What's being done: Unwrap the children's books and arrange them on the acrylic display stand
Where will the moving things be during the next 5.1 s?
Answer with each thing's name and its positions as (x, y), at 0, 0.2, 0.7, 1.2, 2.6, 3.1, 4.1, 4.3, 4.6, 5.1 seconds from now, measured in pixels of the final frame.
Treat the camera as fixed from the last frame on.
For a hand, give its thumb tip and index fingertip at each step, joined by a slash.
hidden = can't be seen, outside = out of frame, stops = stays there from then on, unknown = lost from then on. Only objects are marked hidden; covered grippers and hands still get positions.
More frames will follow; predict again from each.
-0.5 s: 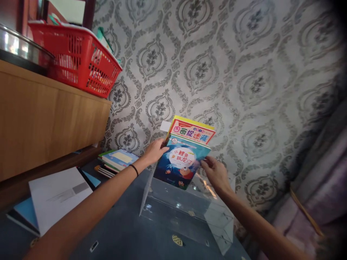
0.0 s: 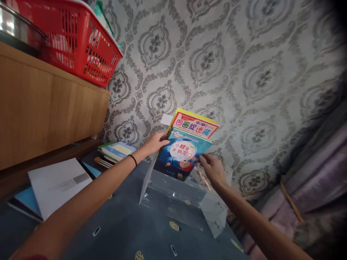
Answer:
left hand: (169, 142)/(169, 141) (166, 145)/(163, 146) (167, 146)/(161, 149) (168, 146)/(163, 149) (162, 155)/(166, 147) (164, 157)/(165, 146) (163, 159)/(163, 146) (165, 155)/(165, 140) (165, 156)/(166, 140) (154, 157)/(158, 145)
right hand: (198, 156)/(195, 156) (194, 160)/(192, 163) (191, 169)/(187, 165) (191, 170)/(188, 166) unknown

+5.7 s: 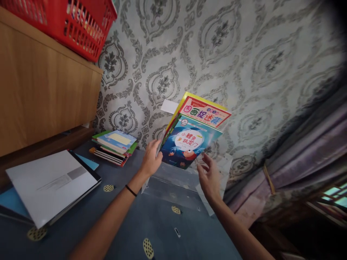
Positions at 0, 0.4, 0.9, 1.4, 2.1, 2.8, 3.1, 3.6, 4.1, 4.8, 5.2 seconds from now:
white booklet with grey square: (51, 182) (51, 182) (51, 182) (58, 179) (52, 190) (57, 202) (80, 210) (121, 246) (128, 247) (134, 254) outside
left hand: (159, 152)/(162, 140) (150, 172)/(155, 161) (126, 193)/(135, 183) (91, 190)/(80, 171) (76, 193)/(79, 178) (75, 214)/(79, 196) (91, 232)/(99, 207) outside/(134, 258) (125, 253)/(124, 243) (106, 220)/(104, 199) (110, 232)/(116, 222)
right hand: (197, 163)/(201, 154) (164, 207)/(156, 203) (159, 219)/(151, 220) (158, 222)/(150, 225) (158, 224)/(150, 228) (156, 228)/(146, 232) (153, 231)/(142, 224) (148, 256)/(133, 246) (158, 235)/(152, 227) (160, 242)/(156, 236) (160, 248)/(156, 219)

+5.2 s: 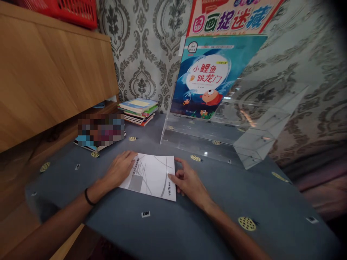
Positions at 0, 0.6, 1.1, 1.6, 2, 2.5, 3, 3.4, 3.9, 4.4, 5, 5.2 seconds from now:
white booklet with grey square: (150, 176) (147, 175) (145, 174) (145, 174) (145, 174) (144, 173) (141, 175) (141, 175) (143, 176) (141, 177) (141, 170) (141, 170)
left hand: (133, 159)/(138, 156) (134, 161)/(138, 160) (122, 164)/(127, 158) (116, 174)/(121, 165) (118, 177)/(122, 167) (117, 176)/(121, 168) (114, 175)/(121, 168) (122, 186)/(126, 170) (122, 184)/(126, 170) (116, 201)/(122, 194) (114, 195)/(124, 189) (113, 193)/(125, 185)
right hand: (170, 173)/(171, 158) (148, 173)/(149, 161) (162, 180)/(163, 166) (162, 182)/(163, 168) (163, 183)/(164, 170) (163, 187)/(164, 173) (163, 192)/(163, 178) (159, 197)/(158, 181) (138, 210)/(133, 195) (118, 191)/(105, 184) (117, 182)/(107, 180) (117, 181)/(107, 181)

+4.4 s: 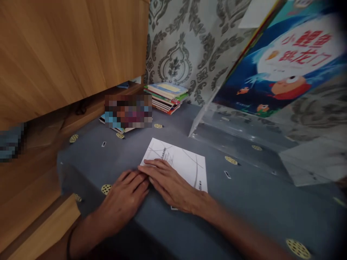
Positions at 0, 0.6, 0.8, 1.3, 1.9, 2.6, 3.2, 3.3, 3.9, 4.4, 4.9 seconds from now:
white booklet with grey square: (176, 170) (175, 162) (175, 162) (176, 163) (178, 165) (179, 166) (175, 168) (175, 168) (175, 167) (175, 166) (180, 166)
left hand: (147, 189)/(151, 182) (145, 182)/(154, 178) (145, 181)/(156, 174) (148, 176)/(154, 175) (145, 175)/(153, 173) (151, 162)/(153, 162) (152, 147)/(157, 142) (152, 147)/(157, 143) (153, 148)/(156, 144) (157, 147)/(158, 146) (200, 164)/(203, 166)
right hand: (150, 179)/(136, 169) (148, 170)/(136, 165) (148, 169)/(137, 166) (152, 164)/(140, 159) (152, 157)/(144, 151) (160, 147)/(153, 134) (160, 148)/(155, 145) (162, 149)/(158, 146) (186, 159)/(178, 151) (210, 167)/(200, 158) (218, 170)/(208, 158)

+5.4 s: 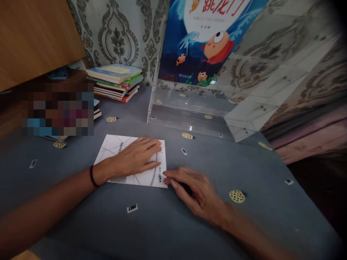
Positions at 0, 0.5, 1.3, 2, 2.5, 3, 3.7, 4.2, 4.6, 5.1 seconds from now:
white booklet with grey square: (133, 160) (133, 159) (130, 160) (136, 161) (135, 162) (146, 141) (128, 171) stops
left hand: (159, 162)/(158, 154) (160, 163)/(159, 153) (161, 209)/(173, 190) (120, 163)/(123, 143) (103, 184)/(132, 165) (96, 152)/(114, 146) (111, 155)/(121, 133) (116, 159)/(123, 131) (117, 161)/(130, 133) (119, 159)/(135, 140)
right hand: (171, 180)/(160, 176) (171, 147)/(162, 142) (170, 143)/(162, 142) (165, 150)/(158, 147) (159, 157)/(151, 148) (194, 127)/(167, 134) (119, 169)/(109, 163) (125, 149)/(125, 133) (133, 154)/(135, 137) (164, 160)/(153, 149)

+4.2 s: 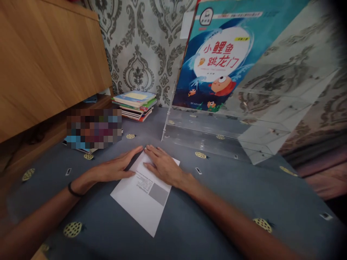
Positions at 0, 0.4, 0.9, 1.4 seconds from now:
left hand: (136, 173)/(142, 147) (135, 176)/(147, 149) (138, 174)/(152, 157) (154, 196)/(171, 193)
right hand: (143, 164)/(143, 150) (150, 169)/(151, 154) (180, 178)/(169, 166) (180, 179)/(171, 163)

